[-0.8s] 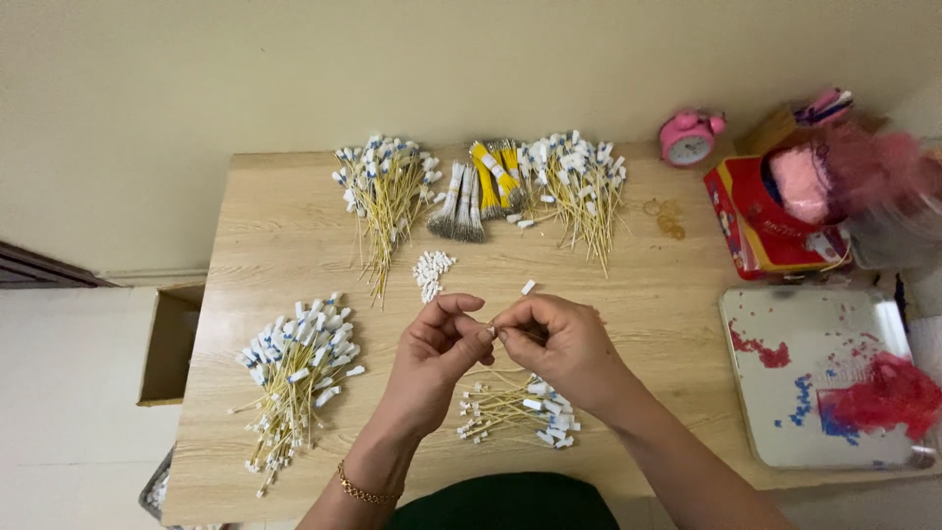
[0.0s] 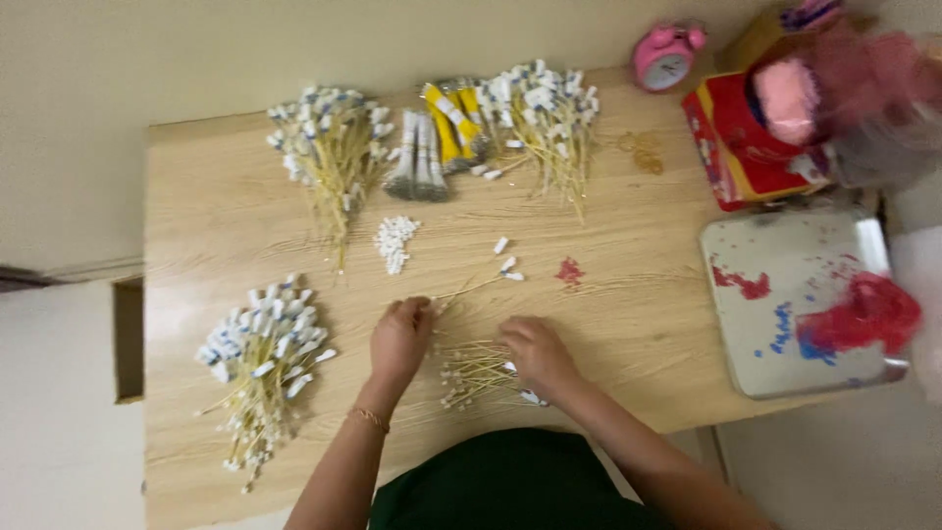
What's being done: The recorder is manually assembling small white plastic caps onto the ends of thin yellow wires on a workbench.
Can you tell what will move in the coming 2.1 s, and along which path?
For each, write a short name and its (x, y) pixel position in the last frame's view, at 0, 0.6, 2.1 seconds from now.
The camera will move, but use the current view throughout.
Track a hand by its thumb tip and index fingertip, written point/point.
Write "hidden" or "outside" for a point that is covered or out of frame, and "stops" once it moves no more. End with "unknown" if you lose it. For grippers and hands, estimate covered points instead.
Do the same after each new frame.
yellow wire with white connector: (477, 287) (470, 296) (461, 299)
right hand: (514, 350)/(500, 340) (573, 298)/(579, 295) (499, 297)/(489, 294)

